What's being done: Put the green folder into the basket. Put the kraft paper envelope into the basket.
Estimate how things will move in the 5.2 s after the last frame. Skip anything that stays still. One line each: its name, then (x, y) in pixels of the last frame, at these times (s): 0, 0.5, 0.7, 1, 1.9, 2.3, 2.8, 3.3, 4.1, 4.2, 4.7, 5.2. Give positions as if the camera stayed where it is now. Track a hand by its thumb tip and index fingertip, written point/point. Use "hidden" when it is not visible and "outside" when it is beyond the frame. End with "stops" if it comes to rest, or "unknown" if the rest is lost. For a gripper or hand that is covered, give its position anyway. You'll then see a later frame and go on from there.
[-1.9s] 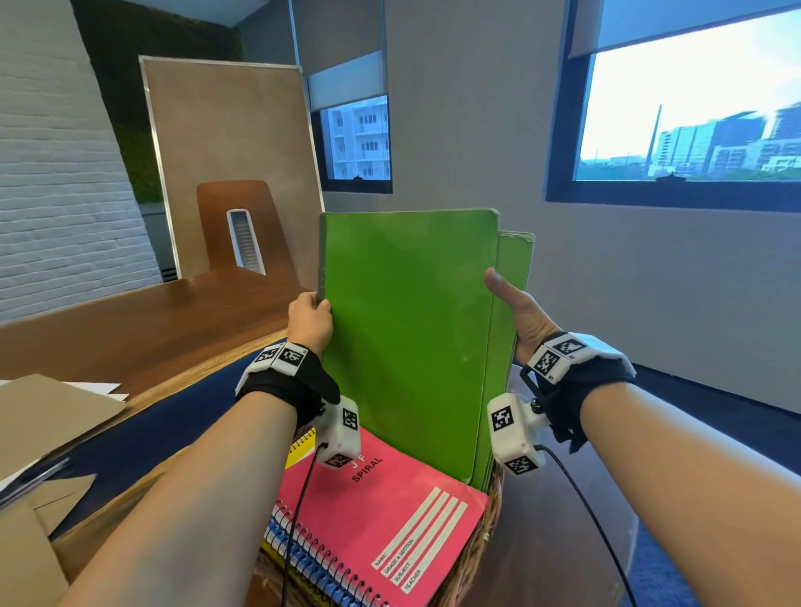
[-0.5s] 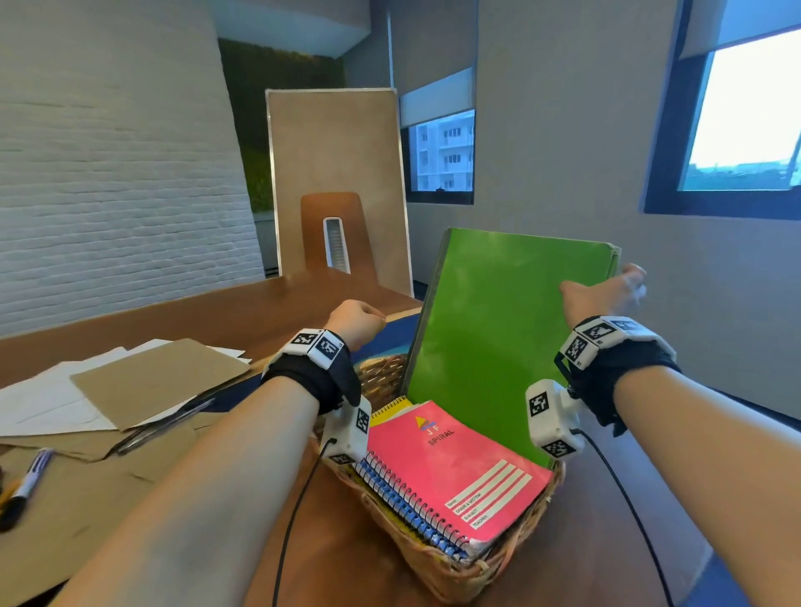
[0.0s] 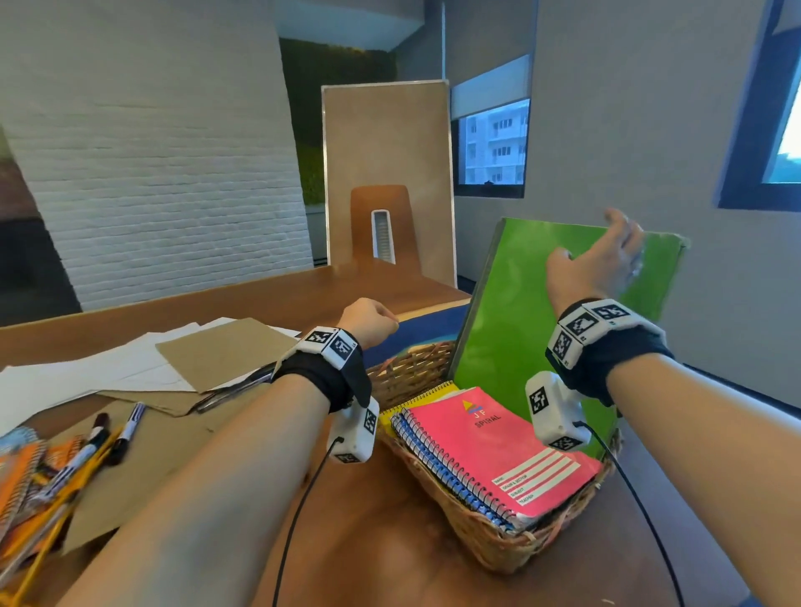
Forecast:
kraft paper envelope: (144, 463) (144, 463) (144, 463) (144, 463) (101, 451) (76, 423) (31, 402) (18, 384) outside outside (220, 238) (449, 250)
left hand: (393, 320)/(397, 324) (268, 365)/(275, 375) (208, 395)/(215, 396) (87, 440)/(94, 447) (165, 513)/(167, 455) (140, 464)/(157, 452) (97, 428)/(103, 425) (93, 417)/(111, 395) (25, 235)/(34, 234) (61, 272)/(21, 255) (221, 277)/(230, 267) (386, 264)/(392, 253)
right hand: (570, 255)/(611, 214) (376, 297)/(379, 262) (311, 332)/(306, 303) (228, 388)/(225, 373) (244, 436)/(258, 410) (226, 387)/(237, 381) (208, 399)/(210, 372) (191, 431)/(194, 383) (234, 311)/(224, 305) (254, 299)/(245, 297) (353, 273)/(353, 266) (491, 284)/(502, 267)

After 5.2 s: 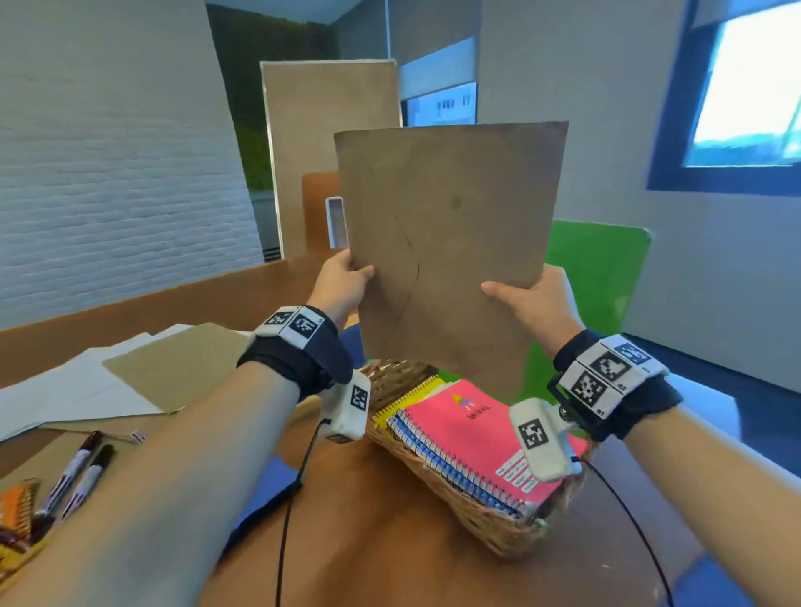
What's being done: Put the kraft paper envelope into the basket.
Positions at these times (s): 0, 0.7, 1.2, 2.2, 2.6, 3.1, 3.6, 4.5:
green folder: (591, 285) (591, 285) (591, 285) (591, 285) (621, 286) (632, 290) (642, 258) hidden
kraft paper envelope: (448, 257) (534, 311) (532, 309) (533, 311) (529, 310) (537, 314) (539, 315) (419, 365)
left hand: (370, 267)/(374, 254) (459, 309)/(465, 295) (463, 304)/(469, 290) (466, 332)/(448, 308) (463, 339)/(452, 303) (468, 349)/(453, 322) (459, 332)/(447, 313) (195, 394)/(196, 405)
right hand: (481, 285)/(489, 267) (558, 335)/(574, 320) (558, 329)/(572, 314) (566, 321)/(582, 308) (555, 310)/(572, 298) (563, 321)/(584, 313) (602, 252)/(677, 227) (265, 356)/(259, 344)

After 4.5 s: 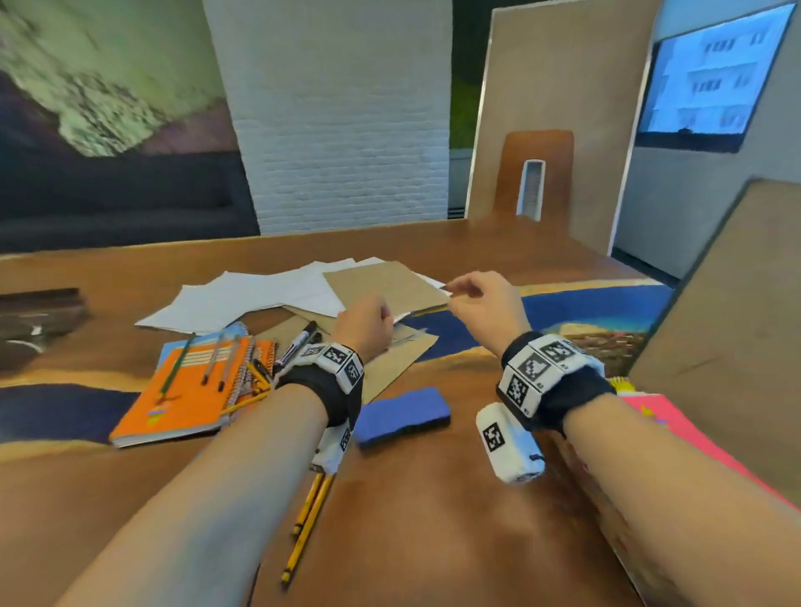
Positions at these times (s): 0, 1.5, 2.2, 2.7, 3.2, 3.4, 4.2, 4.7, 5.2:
kraft paper envelope: (388, 357) (358, 363) (356, 364) (357, 349) (365, 289) (385, 272) (440, 250) (524, 179) (757, 240)
left hand: (387, 313)/(386, 322) (339, 397)/(336, 377) (342, 391)/(335, 374) (332, 366)/(335, 370) (345, 290)/(325, 300) (365, 272)/(370, 280) (400, 270)/(361, 248) (461, 194)/(459, 188) (634, 238)/(641, 226)
right hand: (451, 296)/(448, 285) (371, 371)/(379, 368) (374, 369)/(383, 355) (377, 364)/(388, 342) (342, 366)/(389, 331) (328, 331)/(381, 302) (498, 258)/(490, 243) (573, 255)/(597, 217) outside

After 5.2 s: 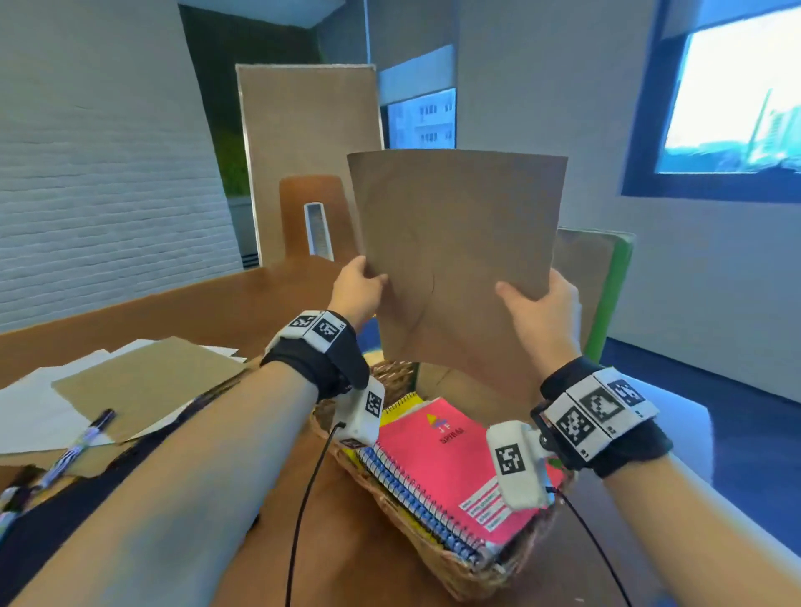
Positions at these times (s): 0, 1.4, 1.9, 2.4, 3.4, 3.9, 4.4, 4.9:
kraft paper envelope: (453, 269) (516, 332) (524, 328) (522, 330) (389, 364) stops
stained kraft paper envelope: (14, 461) (14, 461) (14, 461) (14, 461) (14, 461) (14, 461) (89, 450) (101, 451)
left hand: (384, 275)/(388, 265) (440, 326)/(445, 313) (446, 311)/(429, 291) (443, 320)/(424, 298) (104, 453)/(119, 455) (77, 466)/(80, 476) (112, 464)/(89, 470) (80, 448)/(87, 447)
right hand: (503, 278)/(507, 263) (562, 327)/(579, 308) (585, 302)/(619, 287) (586, 305)/(640, 269) (181, 417)/(177, 392) (138, 451)/(138, 445) (119, 463)/(123, 451) (127, 457)/(133, 446)

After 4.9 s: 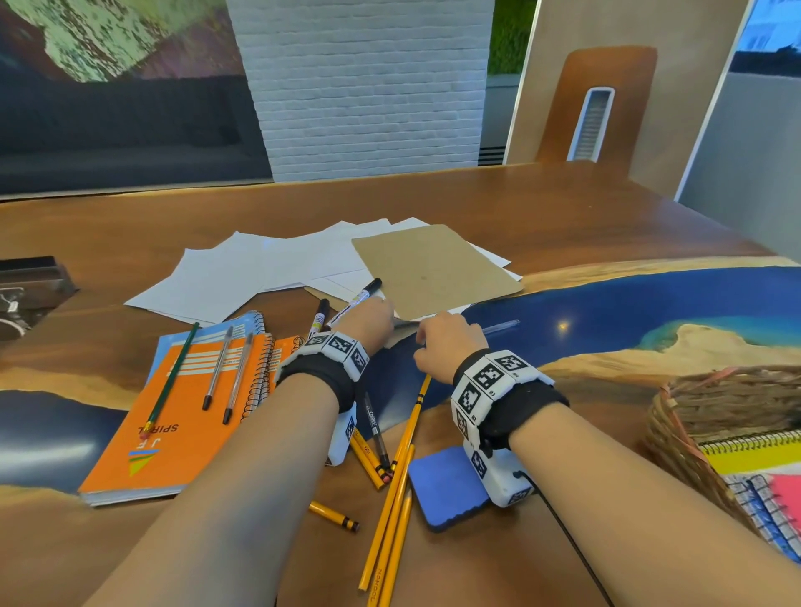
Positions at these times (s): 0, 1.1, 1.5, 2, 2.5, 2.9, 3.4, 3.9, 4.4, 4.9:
stained kraft paper envelope: (400, 328) (408, 277) (450, 219) outside outside hidden hidden hidden hidden hidden
left hand: (379, 314)/(380, 313) (371, 177)/(372, 190) (400, 93)/(361, 83) (482, 245)/(378, 205) (637, 168)/(566, 151) outside/(771, 176) outside outside outside outside
right hand: (421, 345)/(422, 334) (458, 295)/(481, 275) (565, 213)/(556, 224) outside/(800, 199) outside outside unknown

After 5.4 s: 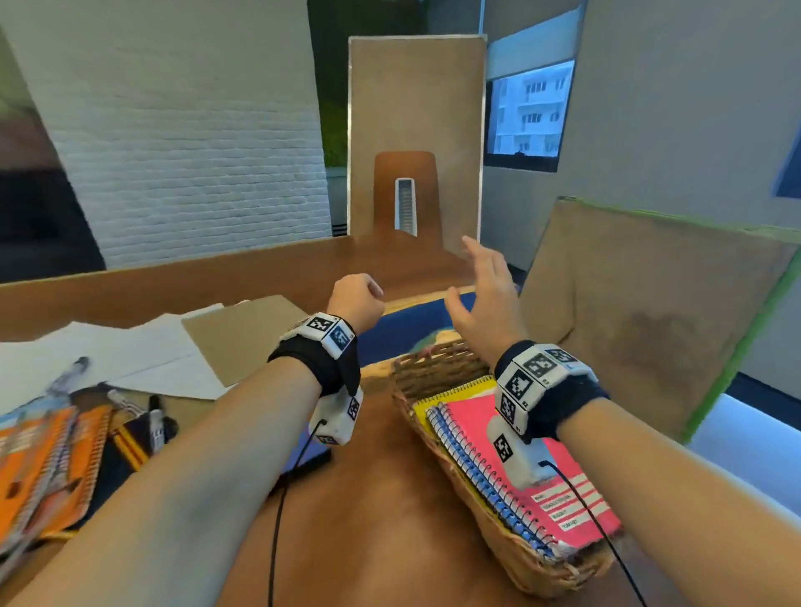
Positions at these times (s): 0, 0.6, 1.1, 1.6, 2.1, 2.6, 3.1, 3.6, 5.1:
kraft paper envelope: (244, 335) (244, 335) (244, 335) (247, 328) (247, 327) (246, 310) (249, 267) (335, 232) (608, 325)
left hand: (376, 301)/(384, 298) (223, 375)/(228, 373) (240, 377)/(231, 363) (247, 379)/(229, 379) (244, 378)/(238, 377) (212, 323)/(219, 323) (148, 198)/(151, 191) (232, 193)/(211, 181) (526, 278)/(525, 278)
right hand: (452, 287)/(463, 236) (282, 336)/(279, 331) (257, 383)/(254, 371) (255, 378)/(257, 369) (267, 369)/(268, 362) (275, 370)/(276, 338) (270, 316)/(347, 268) (381, 234)/(396, 232) (705, 246)/(747, 255)

